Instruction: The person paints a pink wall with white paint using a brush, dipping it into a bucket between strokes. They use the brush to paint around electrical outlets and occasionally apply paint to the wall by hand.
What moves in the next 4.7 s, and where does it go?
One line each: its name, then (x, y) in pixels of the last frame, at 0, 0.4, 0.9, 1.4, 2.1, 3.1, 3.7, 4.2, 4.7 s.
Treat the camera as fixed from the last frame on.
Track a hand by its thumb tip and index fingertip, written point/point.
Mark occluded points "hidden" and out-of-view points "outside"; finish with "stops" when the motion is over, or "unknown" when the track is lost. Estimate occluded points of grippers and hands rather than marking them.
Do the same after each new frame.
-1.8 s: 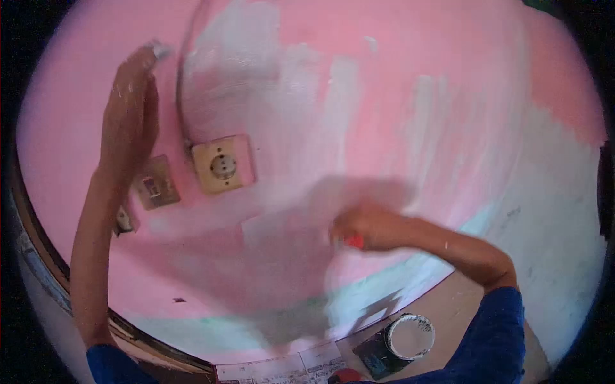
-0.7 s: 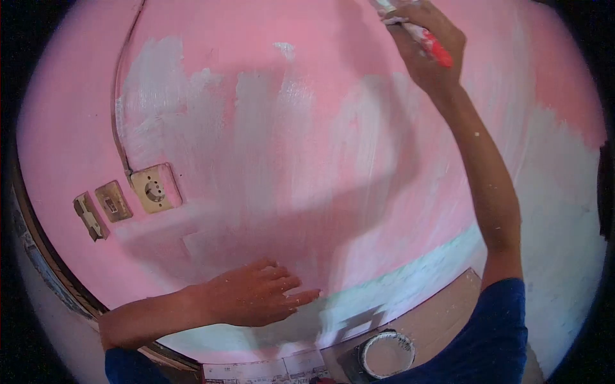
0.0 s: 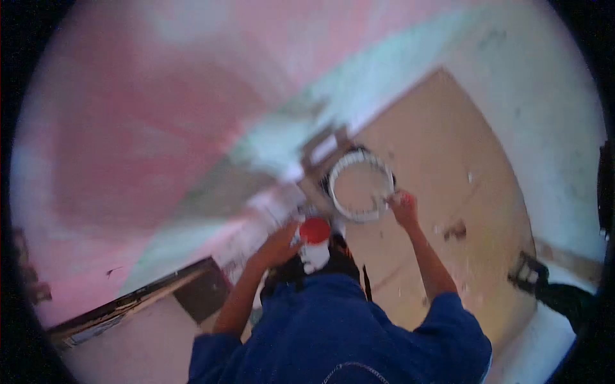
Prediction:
red-handled paintbrush: (392, 200) (368, 186) (375, 179) (131, 262) (73, 331) (64, 337) (76, 336) hidden hidden
left hand: (303, 240)/(298, 219) (343, 225)/(339, 207) (271, 253)/(257, 234) (124, 317)/(111, 305) (105, 346)/(97, 341) (81, 335)/(74, 330) (85, 341)/(81, 339) (88, 343)/(83, 340) (90, 346)/(86, 343)
right hand: (386, 199)/(391, 197) (365, 187)/(366, 185) (381, 173)/(383, 170) (138, 274)/(135, 263) (73, 334)/(69, 328) (67, 338)/(65, 338) (76, 336)/(75, 335) unknown

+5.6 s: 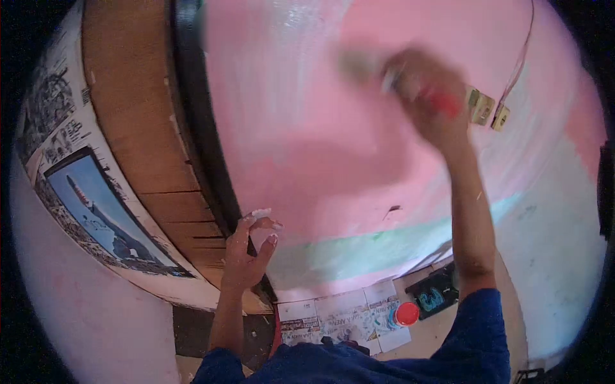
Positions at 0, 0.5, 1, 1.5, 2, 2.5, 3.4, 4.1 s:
red-handled paintbrush: (396, 81) (432, 284) (488, 296) (471, 274) (474, 279) (493, 265) (472, 81) (390, 126)
left hand: (274, 237)/(266, 214) (376, 263)/(372, 250) (459, 282)/(459, 275) (459, 286)/(457, 281) (470, 277)/(464, 272) (460, 260)/(454, 259) (378, 197)/(373, 180) (330, 200)/(324, 187)
right hand: (395, 87)/(392, 82) (430, 286)/(430, 287) (491, 295)/(491, 298) (470, 274)/(471, 273) (471, 278)/(472, 277) (489, 269)/(491, 270) (461, 95)/(461, 83) (393, 133)/(383, 126)

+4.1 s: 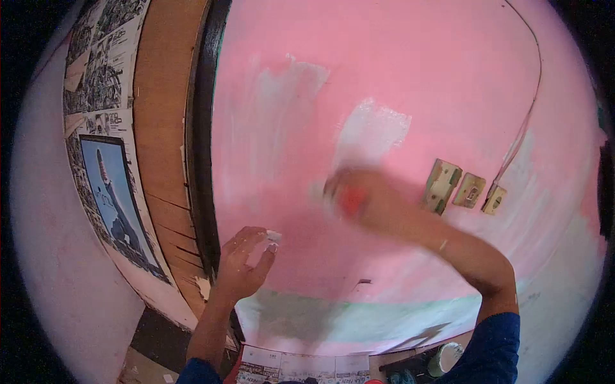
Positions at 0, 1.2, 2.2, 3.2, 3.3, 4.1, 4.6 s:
red-handled paintbrush: (338, 196) (282, 284) outside (468, 364) (463, 356) (468, 360) (445, 319)
left hand: (273, 248)/(270, 235) (217, 269)/(212, 257) (397, 361)/(399, 357) (451, 366)/(448, 362) (451, 368)/(448, 362) (447, 365)/(441, 360) (372, 367)/(365, 362)
right hand: (339, 203)/(332, 195) (280, 283)/(278, 278) outside (466, 363)/(466, 364) (462, 355)/(464, 355) (467, 364)/(467, 363) (451, 321)/(449, 313)

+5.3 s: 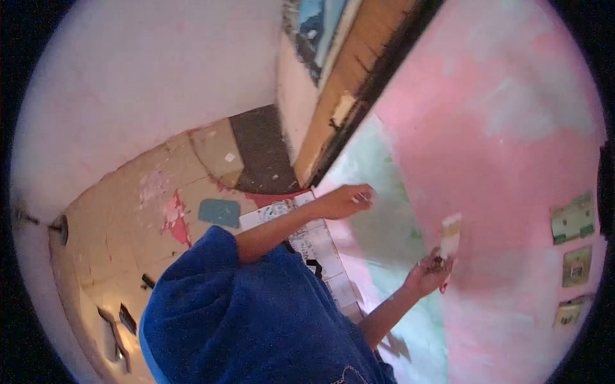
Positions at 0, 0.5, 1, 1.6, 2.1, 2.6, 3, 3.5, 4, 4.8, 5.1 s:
red-handled paintbrush: (448, 250) (424, 145) (382, 120) (343, 141) (346, 130) (364, 118) (347, 129) (356, 134) (375, 97) (381, 83) (415, 49)
left hand: (370, 206)/(373, 198) (374, 133)/(376, 133) (347, 134)/(350, 132) (323, 132)/(325, 133) (323, 123)/(325, 125) (326, 130)/(328, 132) (327, 126)/(329, 128) (327, 132)/(329, 134) (328, 131)/(330, 133) (329, 133)/(332, 132) (336, 127)/(338, 127)
right hand: (451, 262)/(450, 261) (420, 143)/(432, 141) (379, 124)/(382, 115) (341, 138)/(344, 133) (347, 128)/(348, 124) (366, 111)/(367, 110) (348, 126)/(349, 124) (358, 126)/(362, 127) (374, 91)/(377, 91) (381, 77)/(385, 77) (411, 47)/(415, 45)

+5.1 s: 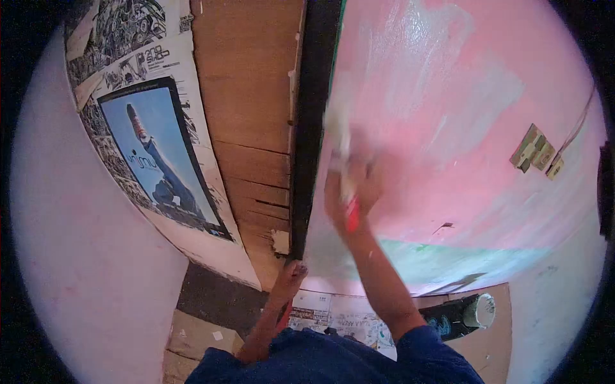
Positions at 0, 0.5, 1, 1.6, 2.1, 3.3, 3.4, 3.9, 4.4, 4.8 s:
red-handled paintbrush: (345, 168) (369, 115) (369, 123) (338, 265) (347, 266) (440, 196) (404, 180) (420, 187) (387, 200) (468, 166)
left hand: (305, 271)/(304, 267) (308, 271)/(306, 268) (313, 264)/(312, 259) (307, 271)/(306, 265) (306, 272)/(304, 266) (319, 270)/(316, 265) (329, 267)/(327, 261) (329, 268)/(328, 263) (332, 267)/(331, 262) (329, 261)/(328, 259)
right hand: (337, 167)/(340, 162) (354, 119)/(363, 108) (359, 126)/(364, 121) (329, 255)/(334, 249) (338, 257)/(343, 253) (428, 193)/(438, 181) (395, 191)/(401, 180) (403, 203)/(404, 196) (384, 206)/(386, 195) (452, 168)/(458, 155)

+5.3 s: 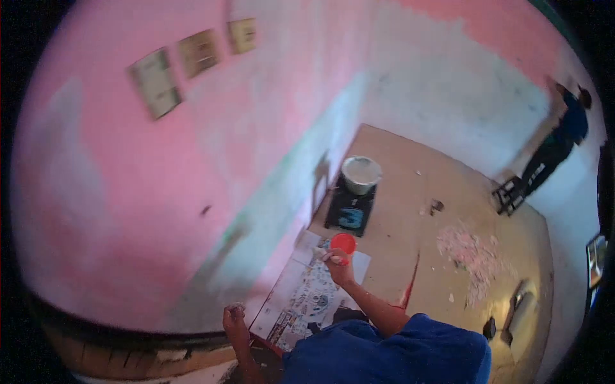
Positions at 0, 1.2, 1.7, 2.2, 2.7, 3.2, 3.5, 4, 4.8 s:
red-handled paintbrush: (329, 256) (399, 181) (360, 174) (373, 167) (359, 145) (286, 169) (276, 185) (240, 218) (240, 220)
left hand: (238, 307)/(238, 307) (352, 186)/(345, 184) (367, 184)/(357, 185) (369, 190)/(358, 190) (345, 192)/(333, 193) (271, 247)/(259, 246) (254, 254)/(249, 254) (248, 262)/(243, 260) (237, 282)/(235, 279)
right hand: (323, 261)/(323, 261) (395, 179)/(398, 179) (357, 173)/(357, 174) (370, 164)/(370, 166) (365, 142)/(360, 144) (291, 173)/(288, 167) (276, 185)/(273, 177) (239, 225)/(237, 217) (233, 224)/(234, 221)

